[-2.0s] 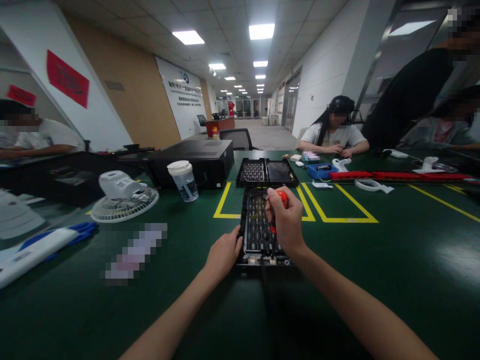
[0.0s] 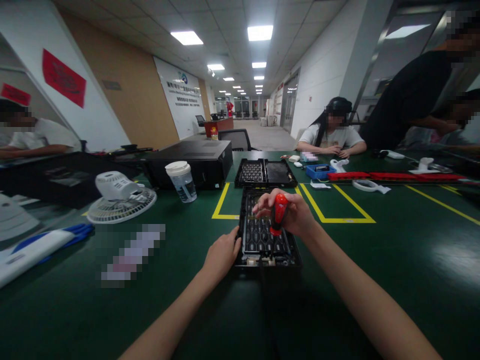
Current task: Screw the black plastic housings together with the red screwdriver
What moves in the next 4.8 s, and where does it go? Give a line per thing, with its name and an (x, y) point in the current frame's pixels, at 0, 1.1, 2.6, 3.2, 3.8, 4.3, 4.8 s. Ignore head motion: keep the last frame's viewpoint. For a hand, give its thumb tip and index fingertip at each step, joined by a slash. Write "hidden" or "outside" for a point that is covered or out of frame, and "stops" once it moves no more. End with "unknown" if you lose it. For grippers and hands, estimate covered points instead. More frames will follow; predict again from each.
right hand: (286, 195)/(272, 206) (280, 198)/(268, 203) (277, 200)/(275, 198) (274, 201)/(278, 201) (271, 202)/(279, 203) (269, 201)/(278, 206) (273, 197)/(284, 207)

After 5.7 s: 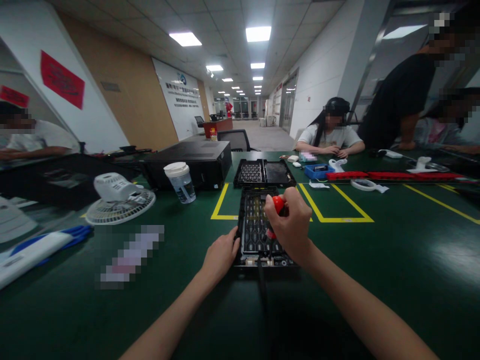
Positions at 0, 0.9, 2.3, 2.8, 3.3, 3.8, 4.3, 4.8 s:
right hand: (272, 198)/(282, 209) (265, 206)/(261, 205) (280, 194)/(270, 200) (280, 196)/(272, 198) (278, 198)/(277, 197) (274, 200)/(278, 200) (273, 200)/(279, 200) (272, 200)/(282, 201)

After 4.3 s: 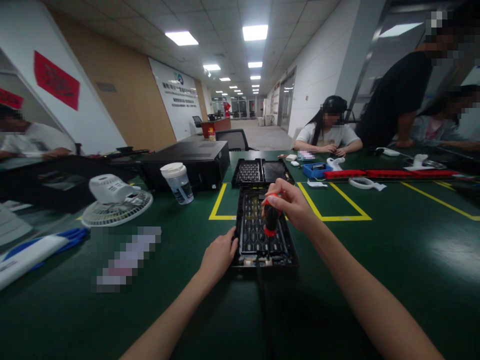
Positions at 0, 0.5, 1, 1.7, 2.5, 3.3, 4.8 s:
right hand: (269, 199)/(276, 200) (268, 199)/(279, 200) (267, 198)/(279, 201) (265, 197)/(282, 202) (267, 194)/(283, 205) (269, 195)/(282, 208) (268, 201)/(271, 209)

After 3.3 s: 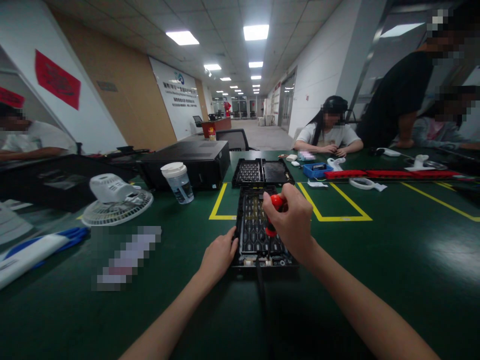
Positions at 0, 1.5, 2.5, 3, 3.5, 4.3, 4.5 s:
right hand: (269, 195)/(282, 208) (269, 202)/(271, 210) (276, 193)/(268, 201) (277, 194)/(268, 201) stops

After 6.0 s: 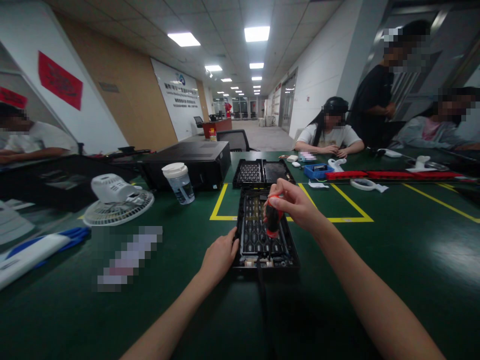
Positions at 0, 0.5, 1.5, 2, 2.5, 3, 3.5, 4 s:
right hand: (271, 201)/(279, 201) (269, 198)/(281, 201) (271, 194)/(287, 202) (273, 193)/(287, 203) (272, 193)/(282, 203) (270, 194)/(279, 203) (273, 194)/(281, 199) (269, 192)/(264, 192)

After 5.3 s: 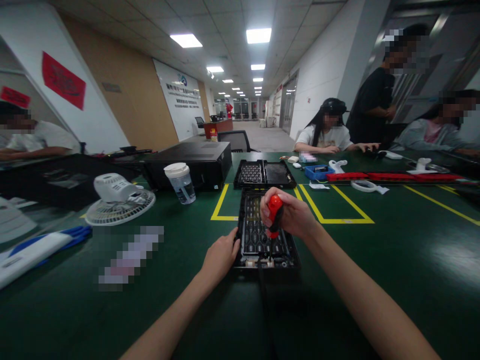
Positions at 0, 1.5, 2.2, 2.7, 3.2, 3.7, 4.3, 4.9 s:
right hand: (279, 196)/(270, 201) (282, 199)/(276, 199) (280, 202)/(279, 201) (278, 200)/(279, 200) (276, 199)/(281, 202) (273, 203)/(280, 204) (272, 199)/(285, 203) (275, 196)/(290, 201)

